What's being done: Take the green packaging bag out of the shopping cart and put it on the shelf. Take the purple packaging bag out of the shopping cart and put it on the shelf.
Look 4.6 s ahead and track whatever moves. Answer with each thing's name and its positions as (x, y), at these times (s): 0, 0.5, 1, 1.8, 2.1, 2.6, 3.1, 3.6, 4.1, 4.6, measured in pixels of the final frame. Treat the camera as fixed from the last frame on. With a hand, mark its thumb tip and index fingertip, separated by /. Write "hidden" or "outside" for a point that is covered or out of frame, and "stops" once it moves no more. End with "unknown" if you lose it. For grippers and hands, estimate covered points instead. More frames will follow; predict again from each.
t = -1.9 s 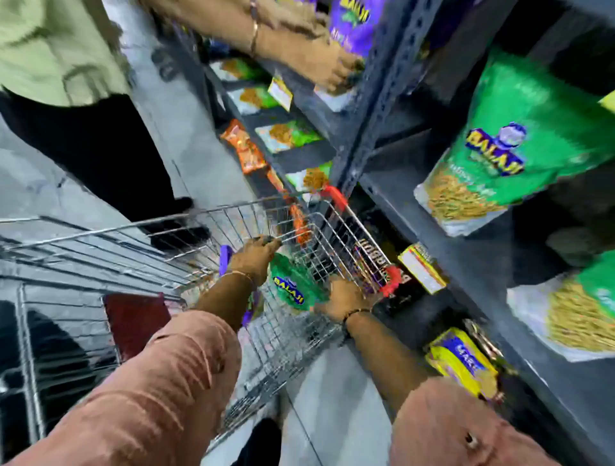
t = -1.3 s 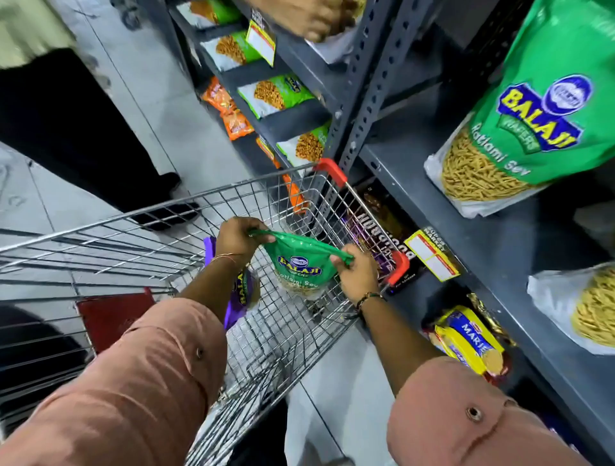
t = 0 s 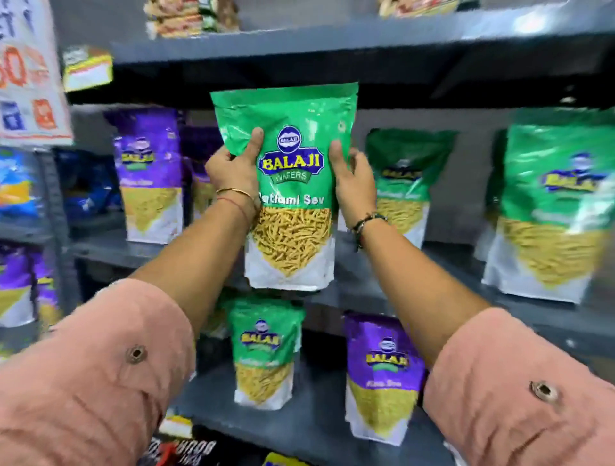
green Balaji Ratlami Sev bag: (288, 187) (412, 197) (419, 198) hidden hidden hidden hidden hidden (404, 197) (404, 197)
purple Balaji Aloo Sev bag: outside outside outside outside outside outside outside (37, 456) (158, 210) (235, 190)
left hand: (264, 134)/(259, 139) (398, 169)/(383, 189) (412, 250)/(403, 224) (60, 333)/(46, 319) outside outside outside outside (151, 253)/(148, 218) (225, 213)/(218, 197)
right hand: (330, 143)/(332, 155) (405, 229)/(432, 205) (421, 232)/(448, 209) (84, 344)/(109, 303) outside outside outside outside/(47, 438) (156, 201)/(191, 196) (229, 225)/(250, 208)

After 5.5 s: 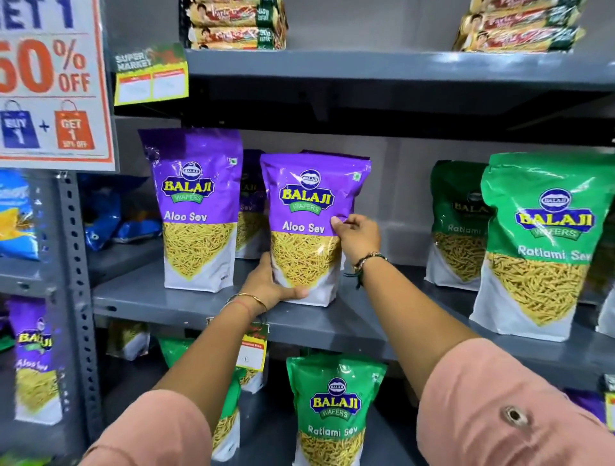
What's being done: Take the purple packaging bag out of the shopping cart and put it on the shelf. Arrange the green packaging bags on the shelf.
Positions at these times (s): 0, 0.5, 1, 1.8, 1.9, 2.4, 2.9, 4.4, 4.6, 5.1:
green Balaji Ratlami Sev bag: (541, 243) (541, 243) (541, 243) (541, 243) (541, 243) (541, 243) (541, 243) (510, 236) (510, 237) (503, 236)
left hand: (313, 292)/(283, 258) (313, 293)/(290, 261) (285, 268)/(224, 233) (230, 276)/(164, 243) (230, 276)/(163, 243) (231, 276)/(164, 242) (353, 234)/(298, 203) (566, 306)/(484, 262) (565, 306)/(484, 262) (553, 303)/(477, 262)
right hand: (329, 219)/(338, 226) (322, 287)/(330, 263) (314, 299)/(336, 258) (302, 293)/(331, 258) (302, 293)/(330, 258) (303, 294)/(332, 258) (437, 237)/(461, 202) outside outside outside

